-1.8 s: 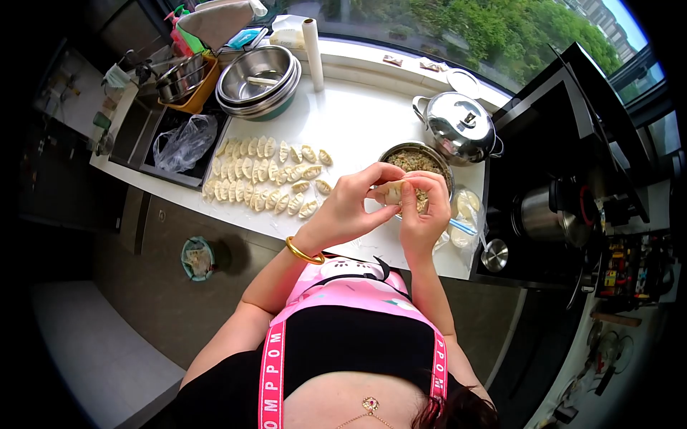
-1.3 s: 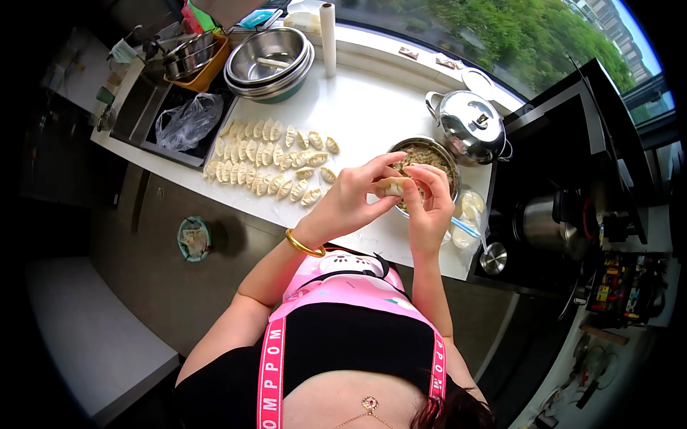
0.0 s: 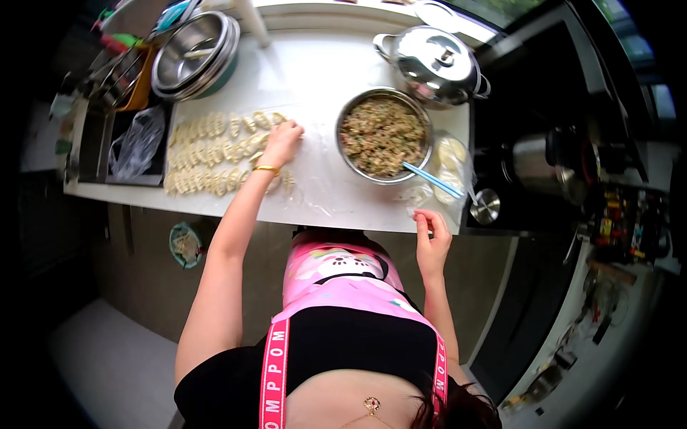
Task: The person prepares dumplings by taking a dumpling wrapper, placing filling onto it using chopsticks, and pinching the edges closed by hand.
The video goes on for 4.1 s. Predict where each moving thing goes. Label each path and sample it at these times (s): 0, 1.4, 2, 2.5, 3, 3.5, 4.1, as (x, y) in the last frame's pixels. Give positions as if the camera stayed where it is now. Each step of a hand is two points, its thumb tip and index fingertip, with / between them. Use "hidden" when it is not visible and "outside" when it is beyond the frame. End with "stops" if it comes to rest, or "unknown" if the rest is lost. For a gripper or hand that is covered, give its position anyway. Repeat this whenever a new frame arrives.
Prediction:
round dumpling wrapper: hidden (450, 186) (500, 199) (387, 195) (311, 189) (294, 188) (300, 183)
pair of light blue chopsticks: (433, 179) (433, 179) (433, 179) (433, 179) (436, 178) (418, 178) (422, 180)
left hand: (296, 141)/(301, 134) (377, 204)/(379, 195) (449, 212)/(453, 191) (343, 178)/(395, 161) (269, 172)/(319, 156) (254, 171)/(301, 157) (263, 163)/(311, 152)
right hand: (424, 216)/(421, 213) (461, 185)/(465, 184) (515, 205)/(514, 202) (432, 234)/(437, 229) (432, 165)/(431, 168) (419, 166)/(413, 170) (437, 173)/(425, 175)

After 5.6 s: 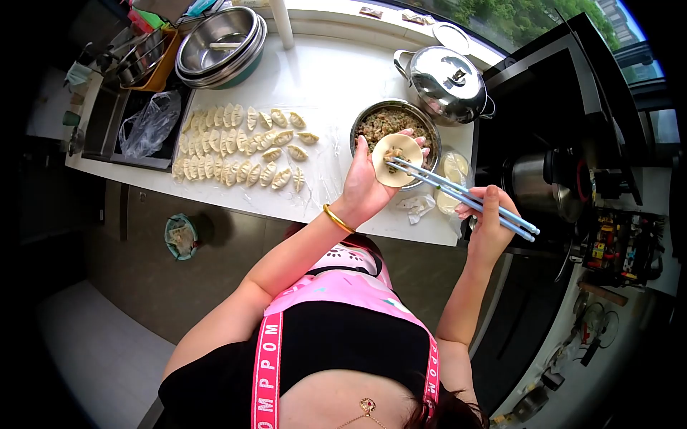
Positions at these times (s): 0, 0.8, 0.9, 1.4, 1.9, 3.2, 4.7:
round dumpling wrapper: (397, 160) (397, 159) (397, 160) (394, 156) (360, 138) hidden (371, 142)
pair of light blue chopsticks: (463, 196) (469, 194) (465, 193) (464, 199) (448, 195) (458, 193) (446, 189)
left hand: (360, 134)/(410, 130) (360, 134)/(412, 129) (360, 135)/(412, 130) (357, 132)/(407, 125) (321, 121)/(370, 109) unknown
right hand: (496, 186)/(477, 191) (502, 194)/(482, 194) (498, 192)/(477, 193) (501, 197)/(479, 200) (460, 185)/(450, 188) (480, 195)/(466, 194) (483, 188)/(468, 187)

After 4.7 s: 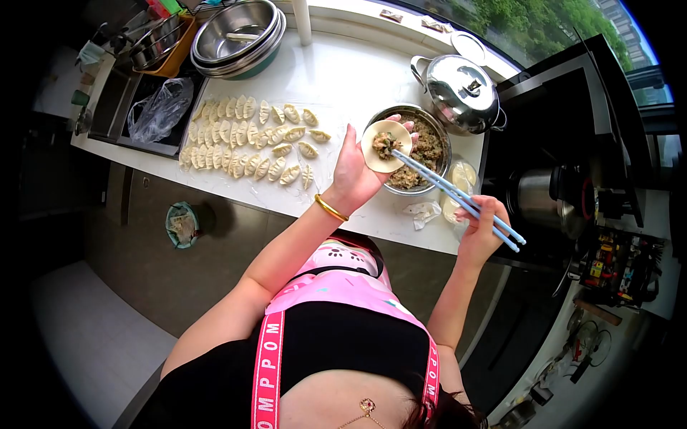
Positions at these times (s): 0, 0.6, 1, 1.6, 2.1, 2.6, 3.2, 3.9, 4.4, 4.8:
round dumpling wrapper: (386, 146) (382, 146) (396, 151) (403, 151) (404, 163) (406, 177) (413, 177) (410, 166) stops
pair of light blue chopsticks: (458, 198) (434, 196) (450, 206) stops
left hand: (349, 122)/(399, 117) (344, 122)/(394, 115) (353, 124)/(407, 115) (358, 132)/(415, 125) (358, 130)/(419, 124) (365, 137)/(427, 140) (367, 135)/(429, 140) (362, 132)/(426, 128) (412, 165)/(428, 151) (410, 161)/(425, 158)
right hand: (493, 200)/(478, 198) (430, 190)/(430, 191) (401, 199)/(418, 190) (411, 166)/(420, 167) (413, 184)/(427, 180) (429, 160)/(439, 156) (444, 156)/(451, 153) (407, 200)/(416, 197) (432, 170)/(442, 173) (429, 175)/(443, 173)

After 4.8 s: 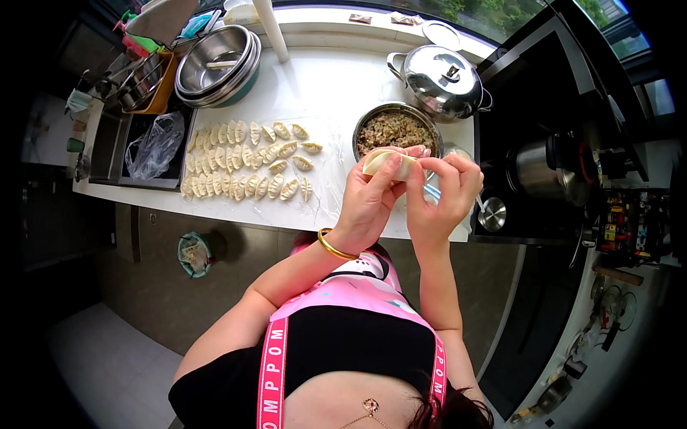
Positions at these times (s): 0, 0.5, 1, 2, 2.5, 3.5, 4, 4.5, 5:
round dumpling wrapper: (390, 163) (398, 167) (408, 170) (410, 159) (414, 147) (395, 149) (404, 144) (400, 144) (400, 149)
left hand: (391, 155)/(406, 150) (399, 161)/(410, 155) (398, 160)/(402, 153) (403, 149)/(400, 145) (398, 148)/(394, 137) (385, 137)/(379, 137) (395, 139)/(390, 128) (372, 144)/(373, 139) (372, 142)/(372, 140)
right hand: (413, 165)/(426, 161) (409, 170)/(414, 162) (408, 166)/(416, 164) (414, 155)/(417, 152) (435, 142)/(436, 140) (416, 144)/(420, 139) (420, 139)/(424, 136) stops

